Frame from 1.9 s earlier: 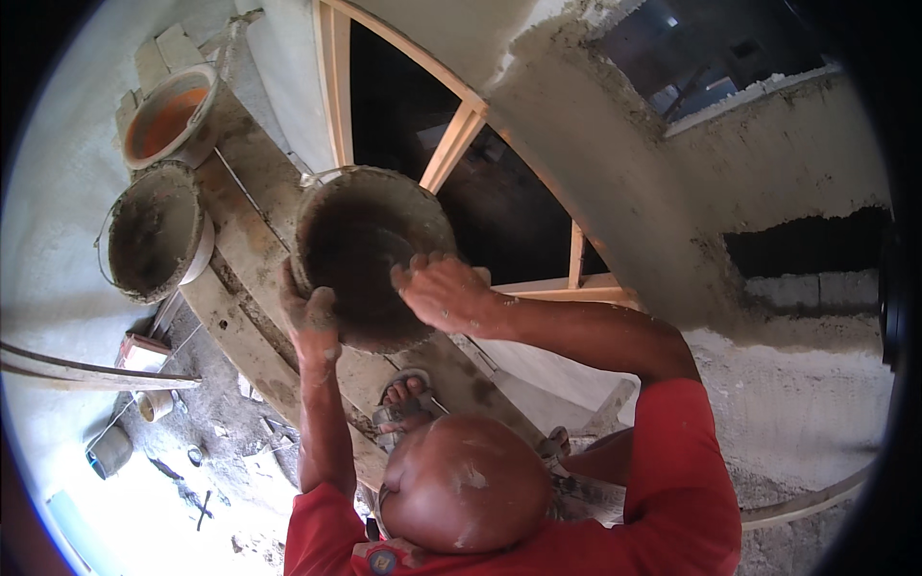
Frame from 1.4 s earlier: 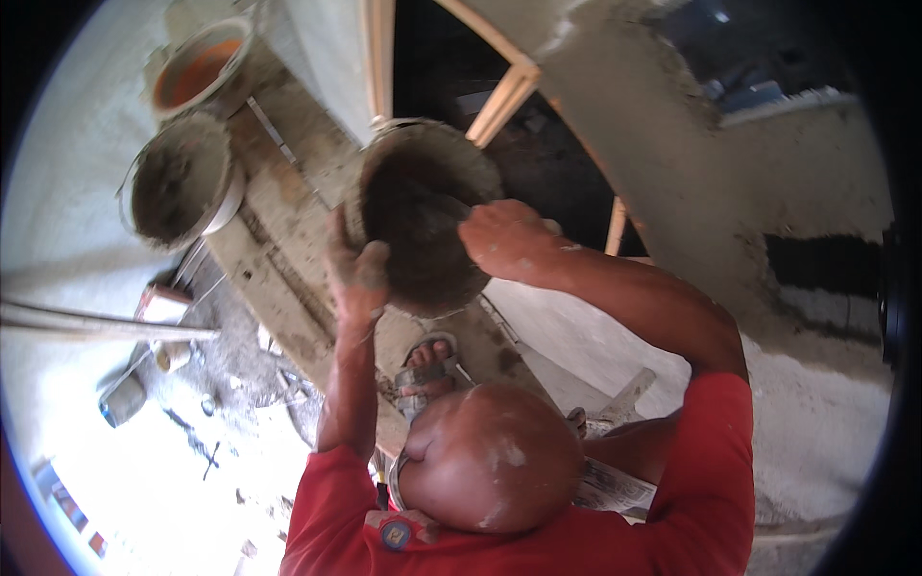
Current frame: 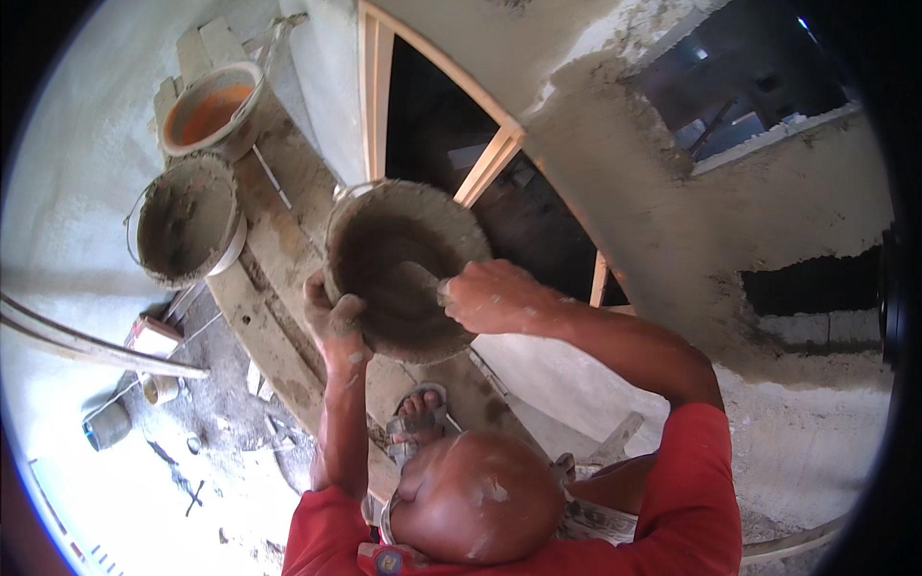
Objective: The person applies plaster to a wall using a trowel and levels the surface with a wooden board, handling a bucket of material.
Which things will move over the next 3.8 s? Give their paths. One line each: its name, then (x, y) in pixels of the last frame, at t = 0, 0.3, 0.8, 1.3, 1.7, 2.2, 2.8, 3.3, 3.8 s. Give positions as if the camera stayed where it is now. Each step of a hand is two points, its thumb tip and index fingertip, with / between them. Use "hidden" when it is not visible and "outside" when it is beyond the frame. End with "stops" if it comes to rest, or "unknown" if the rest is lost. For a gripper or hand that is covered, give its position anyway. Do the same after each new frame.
mortar-coated bucket: (406, 269) (429, 261) (448, 269) (458, 267) (477, 264) (496, 261) (484, 233) (468, 248) (526, 236)
wooden-handled trowel: (436, 289) (476, 235) (472, 278) (544, 239) (522, 294) (538, 279) (616, 243) (754, 67) (605, 227)
left hand: (358, 298)/(341, 266) (373, 286)/(352, 251) (397, 289)/(383, 251) (409, 282)/(399, 240) (428, 281)/(421, 232) (432, 275)/(422, 221) (421, 257)/(404, 201) (408, 276)/(393, 222) (465, 242)/(465, 177)
right hand: (462, 305)/(467, 302) (493, 258)/(499, 250) (488, 289)/(494, 280) (569, 260)/(565, 242) (533, 308)/(532, 283) (566, 299)/(570, 271) (683, 274)/(680, 227) (779, 105)/(779, 92) (642, 260)/(640, 239)

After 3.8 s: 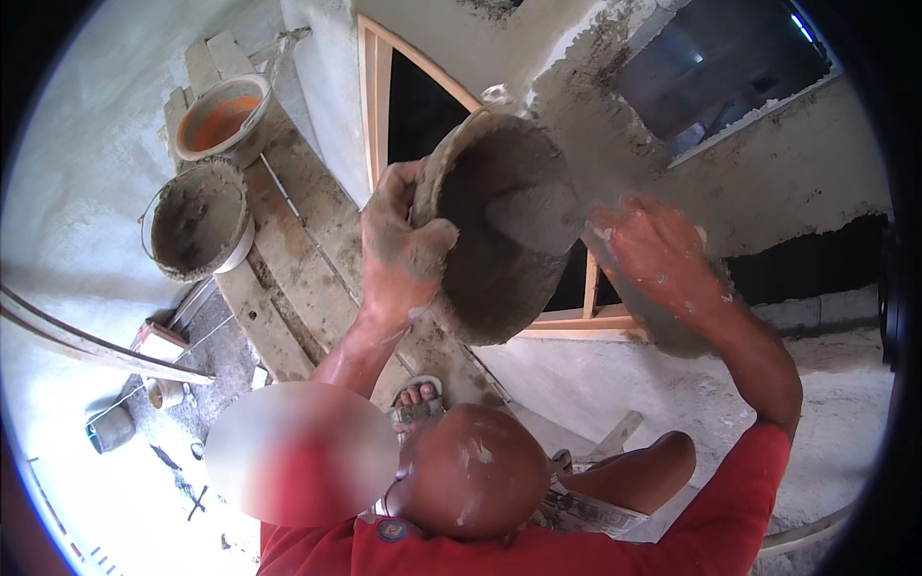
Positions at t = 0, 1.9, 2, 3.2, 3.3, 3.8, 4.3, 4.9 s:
mortar-coated bucket: (494, 226) (476, 213) (478, 212) (487, 192) (476, 197) (497, 215) (581, 211) (581, 167)
wooden-handled trowel: (576, 219) (663, 158) (638, 177) (694, 179) (693, 143) (652, 188) (585, 263) (661, 212)
left hand: (440, 232)/(439, 177) (409, 225)/(407, 167) (412, 222)/(411, 163) (414, 206)/(408, 147) (406, 209)/(402, 152) (432, 220)/(433, 159) (529, 191)/(531, 127) (492, 140)/(482, 75)
right hand: (613, 248)/(610, 228) (713, 173)/(704, 136) (697, 194)/(686, 159) (750, 200)/(744, 156) (747, 157)/(735, 136) (708, 210)/(698, 173) (613, 285)/(602, 258) (711, 246)/(710, 198)

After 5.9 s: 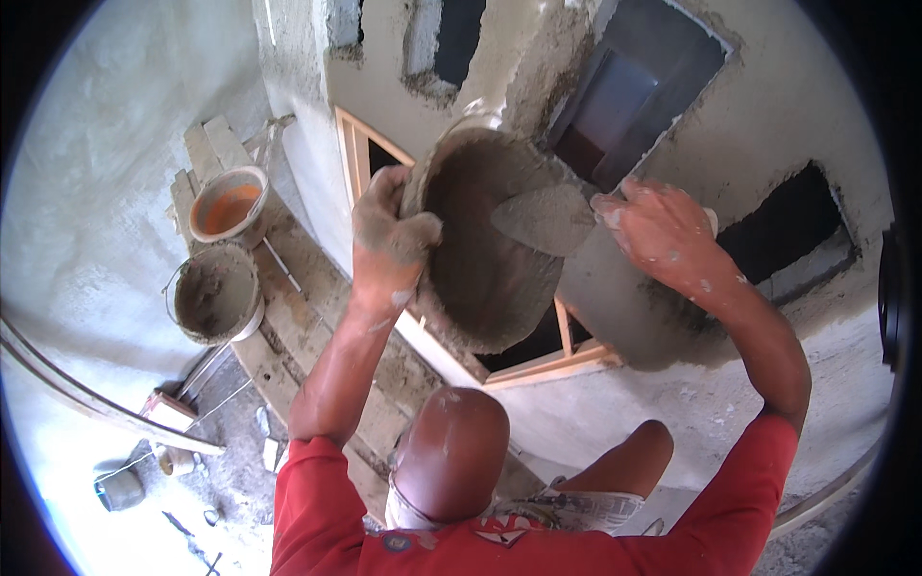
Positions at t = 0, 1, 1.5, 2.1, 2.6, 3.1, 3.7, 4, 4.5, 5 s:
mortar-coated bucket: (487, 239) (513, 217) (474, 216) (497, 230) (509, 239) (484, 211) (467, 222) (495, 236) (523, 258) (455, 273)
wooden-handled trowel: (583, 219) (583, 232) (672, 23) (588, 206) (549, 269) (591, 201) outside (610, 218) (565, 269) (493, 288)
left hand: (432, 228)/(427, 177) (443, 204)/(435, 153) (411, 221)/(404, 169) (434, 215)/(431, 163) (442, 222)/(433, 169) (408, 213)/(400, 156) (400, 230)/(390, 179) (429, 236)/(423, 179) (463, 254)/(457, 199) (391, 281)/(381, 238)
right hand: (628, 226)/(618, 209) (640, 251)/(634, 214) (700, 24)/(709, 2) (641, 215)/(631, 198) (580, 290)/(566, 263) (664, 217)/(657, 174) (767, 14)/(768, 1) (669, 228)/(662, 196) (592, 290)/(580, 273) (540, 307)/(526, 285)

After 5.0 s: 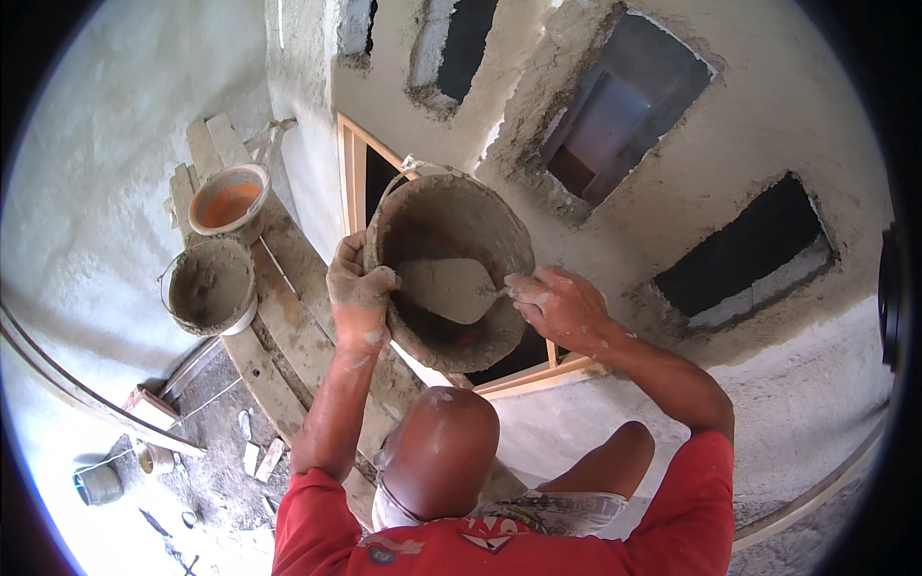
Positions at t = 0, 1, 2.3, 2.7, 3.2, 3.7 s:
mortar-coated bucket: (449, 271) (402, 302) (416, 286) (409, 307) (416, 314) (322, 334)
wooden-handled trowel: (483, 292) (605, 139) (504, 286) (586, 145) (444, 336) (349, 330)
left hand: (389, 275)/(382, 235) (358, 316)/(348, 283) (372, 297)/(361, 261) (368, 315)/(361, 283) (363, 335)/(352, 302) (301, 344)/(293, 325)
right hand: (527, 308)/(514, 286) (641, 149)/(638, 127) (545, 291)/(539, 261) (609, 155)/(614, 138) (465, 340)/(459, 329) (650, 356)/(650, 343)

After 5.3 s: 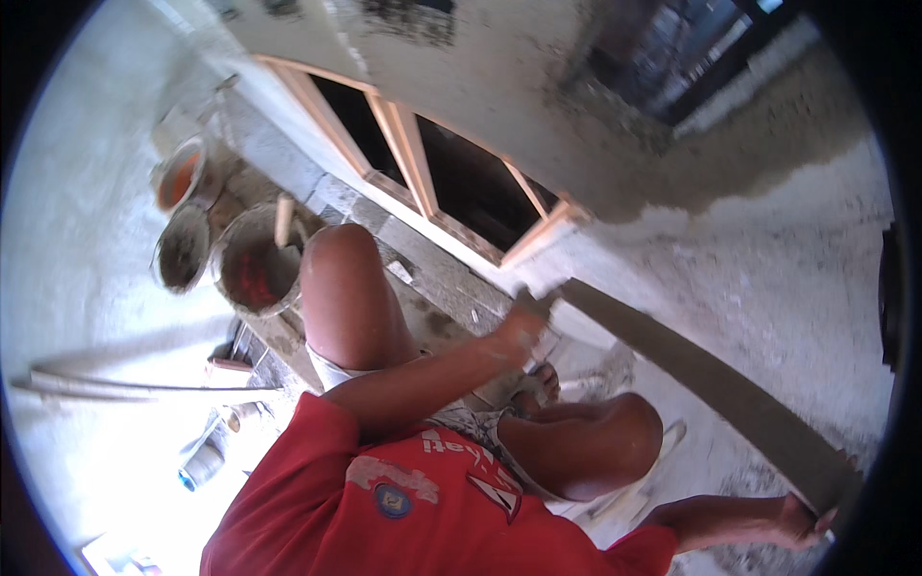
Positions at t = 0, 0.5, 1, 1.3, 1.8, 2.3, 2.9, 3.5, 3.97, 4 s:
long wooden leveling board: (702, 374) (654, 274) (555, 202) (544, 186) (517, 126) (513, 59) outside outside outside outside
left hand: (563, 308)/(544, 320) (494, 192)/(500, 196) (453, 139)/(438, 150) (443, 131)/(422, 137) (411, 63)/(383, 78) outside/(340, 16) outside unknown

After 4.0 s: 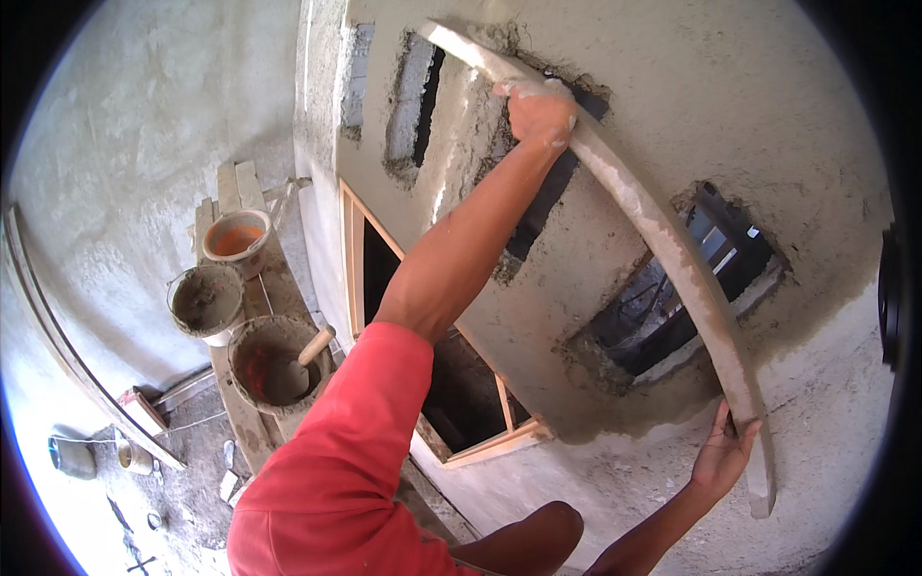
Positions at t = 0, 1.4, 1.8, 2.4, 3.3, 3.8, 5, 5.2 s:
long wooden leveling board: (648, 219) (562, 313) (409, 278) (495, 341) (562, 382) (555, 365) (604, 243) (630, 210)
left hand: (556, 89)/(518, 92) (448, 283)/(457, 280) (305, 316)/(333, 297) (355, 316)/(390, 306) (505, 327)/(512, 331) (507, 304)/(513, 314) (564, 166)/(537, 178) (582, 109)/(554, 124)
right hand: (761, 420)/(750, 402) (866, 396)/(862, 375) unknown

